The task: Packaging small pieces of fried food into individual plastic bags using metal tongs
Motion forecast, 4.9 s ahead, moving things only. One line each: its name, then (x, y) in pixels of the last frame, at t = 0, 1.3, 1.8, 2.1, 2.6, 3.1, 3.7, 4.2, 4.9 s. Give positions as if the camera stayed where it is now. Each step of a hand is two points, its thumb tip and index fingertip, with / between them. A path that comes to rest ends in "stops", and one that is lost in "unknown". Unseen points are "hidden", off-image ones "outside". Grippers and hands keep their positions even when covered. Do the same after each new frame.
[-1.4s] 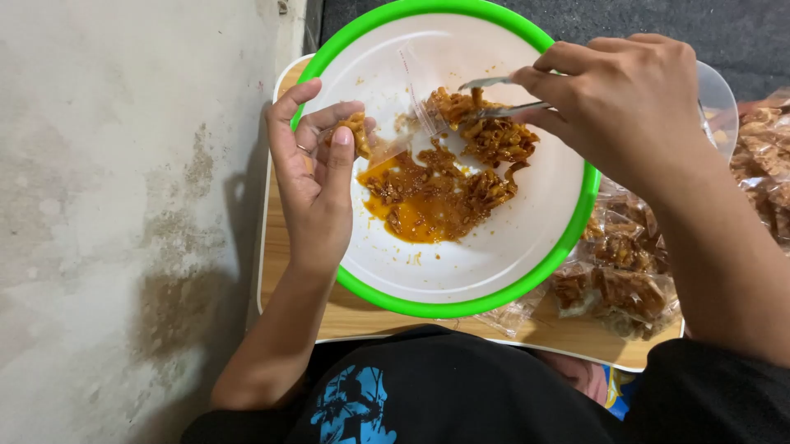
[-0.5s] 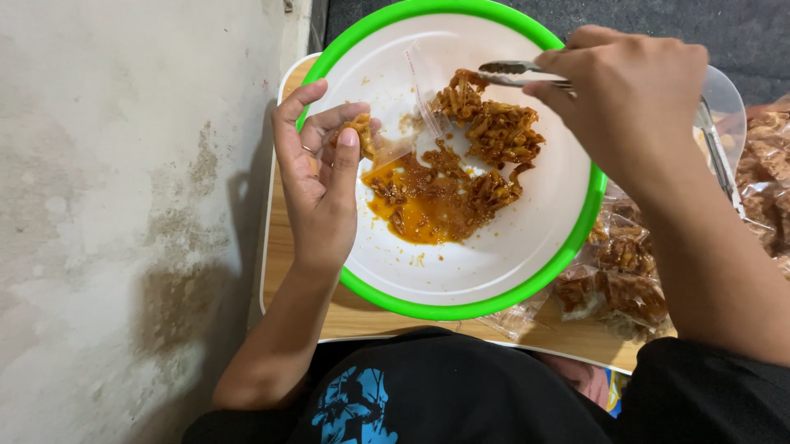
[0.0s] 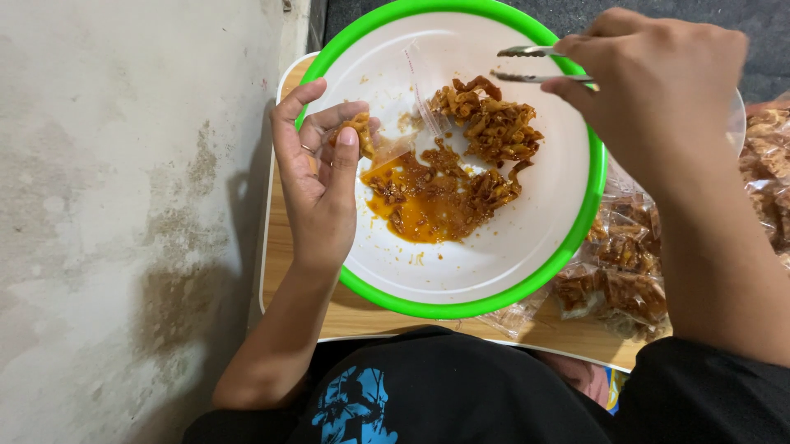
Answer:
metal tongs: (553, 65) (491, 83) (487, 77) (497, 75) (462, 97) (595, 65) (544, 112) (555, 111) (536, 137)
small clear plastic bag with fried food: (389, 121) (386, 119) (365, 102) (367, 99) (367, 102) (383, 99) (386, 120) (408, 134) (413, 144)
clump of fried food pieces: (462, 100) (462, 100) (462, 100) (462, 100) (449, 98) (500, 42) (451, 76) (457, 96) (438, 125)
left hand: (349, 130)/(321, 91) (347, 129)/(319, 90) (332, 129)/(300, 92) (335, 126)/(301, 87) (335, 125)/(301, 87) (331, 122)/(303, 82) (340, 130)/(314, 80) (354, 133)/(329, 79) (372, 140)/(347, 79)
right hand: (542, 84)/(565, 48) (466, 91)/(480, 66) (463, 82)/(486, 62) (471, 95)/(485, 54) (458, 119)/(464, 86) (615, 72)/(607, 59) (549, 125)/(554, 91) (557, 131)/(563, 88) (543, 151)/(538, 121)

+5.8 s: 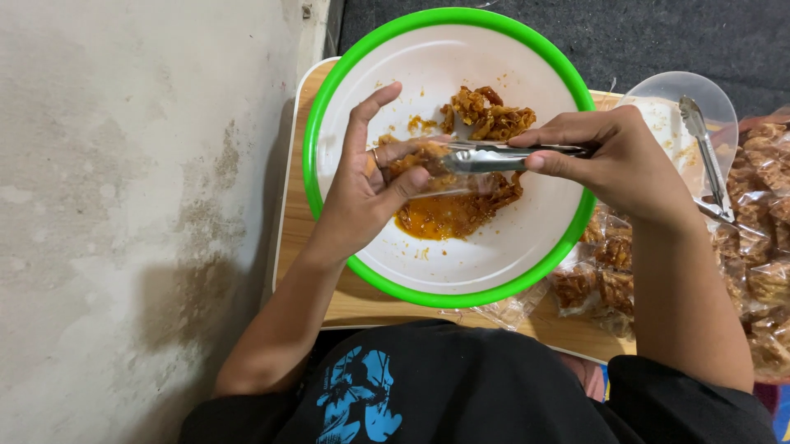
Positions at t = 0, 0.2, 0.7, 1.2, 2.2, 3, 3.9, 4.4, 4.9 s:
metal tongs: (516, 157) (510, 159) (508, 157) (504, 160) (593, 119) (555, 123) (580, 128) stops
small clear plastic bag with fried food: (426, 165) (423, 167) (419, 164) (419, 165) (412, 136) (427, 156) (445, 155) (442, 166) (445, 172)
clump of fried food pieces: (426, 154) (417, 158) (406, 159) (402, 163) (398, 134) (417, 154) (441, 155) (437, 168) (442, 170)
left hand: (429, 171)/(396, 91) (440, 188)/(401, 93) (432, 185)/(396, 94) (434, 183)/(391, 91) (406, 152)/(372, 88) (427, 172)/(420, 123) (427, 157)/(422, 155) (413, 147)/(411, 147) (419, 151)/(420, 156)
right hand: (526, 166)/(512, 139) (514, 172)/(502, 143) (512, 178)/(504, 134) (511, 178)/(504, 145) (573, 155)/(589, 97) (547, 170)/(539, 91) (479, 144)/(486, 148) (483, 147)/(492, 149) (483, 153)/(487, 156)

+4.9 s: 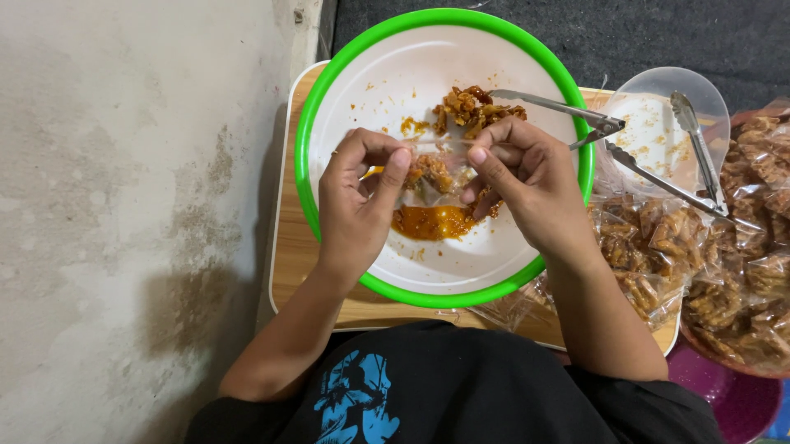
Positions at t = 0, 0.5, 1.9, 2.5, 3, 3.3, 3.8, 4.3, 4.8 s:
small clear plastic bag with fried food: (432, 173) (435, 176) (430, 159) (453, 146) (451, 165) (450, 153) stops
clump of fried food pieces: (428, 171) (433, 179) (427, 162) (452, 145) (449, 165) (443, 157) (445, 157) (451, 152) (454, 158)
left hand: (405, 152)/(406, 158) (415, 153)/(419, 146) (398, 153)/(408, 151) (442, 177)/(428, 144) (431, 149)/(426, 152) (426, 144)/(419, 150) (423, 147)/(417, 155) (425, 151)/(422, 151) (425, 150)/(424, 155)
right hand: (470, 153)/(473, 156) (448, 151)/(458, 154) (596, 89)/(608, 91) (446, 170)/(464, 145) (455, 191)/(455, 157) (480, 156)/(482, 138) (496, 145)/(502, 143) (493, 145)/(483, 148) (490, 148)/(479, 136)

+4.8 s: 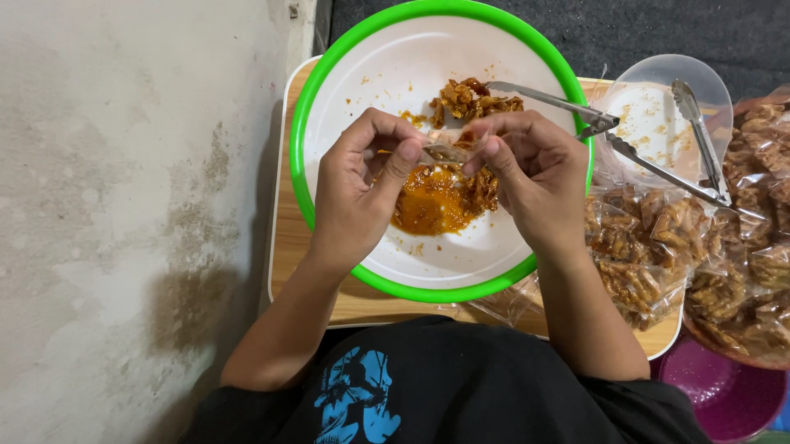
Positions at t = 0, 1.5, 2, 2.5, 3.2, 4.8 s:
small clear plastic bag with fried food: (446, 149) (457, 131) (464, 139) (462, 151) (459, 161) (456, 176)
clump of fried food pieces: (447, 150) (456, 128) (465, 137) (466, 148) (459, 160) (456, 180)
left hand: (417, 142)/(416, 147) (433, 151)/(427, 166) (433, 168)/(424, 185) (407, 174)/(422, 117) (454, 182)/(453, 128) (431, 152)/(437, 163)
right hand: (484, 139)/(473, 127) (512, 142)/(513, 154) (514, 156)/(517, 176) (504, 165)/(521, 182) (512, 139)/(512, 136) (490, 162)/(518, 130)

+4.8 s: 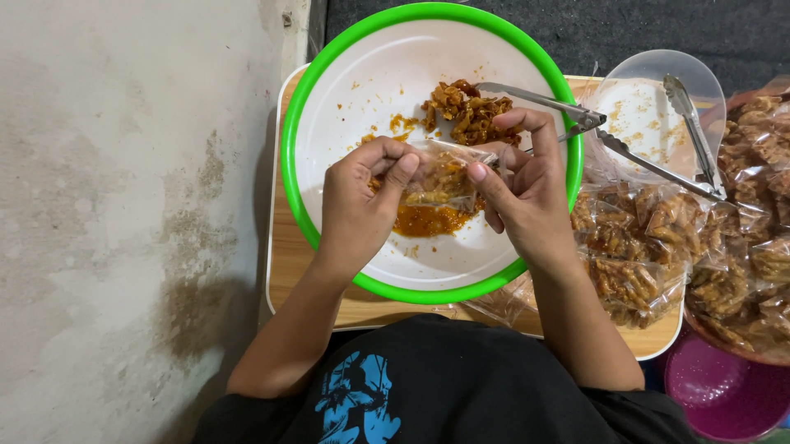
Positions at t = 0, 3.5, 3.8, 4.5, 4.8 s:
left hand: (414, 154)/(422, 164) (356, 167)/(392, 163) (368, 171)/(403, 133) (355, 188)/(381, 125) (354, 189)/(381, 126)

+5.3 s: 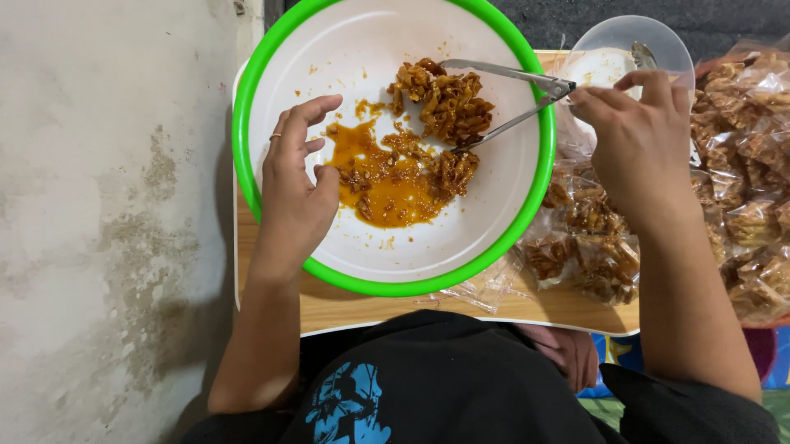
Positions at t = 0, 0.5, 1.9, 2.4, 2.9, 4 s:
empty clear plastic bag: hidden hidden hidden hidden (499, 283) (472, 210)
left hand: (317, 173)/(342, 103) (320, 173)/(344, 106) (752, 299)/outside (569, 275)/(556, 271) (362, 230)/(394, 148) (445, 204)/(463, 177)
right hand: (619, 125)/(574, 99) (596, 116)/(583, 68) unknown

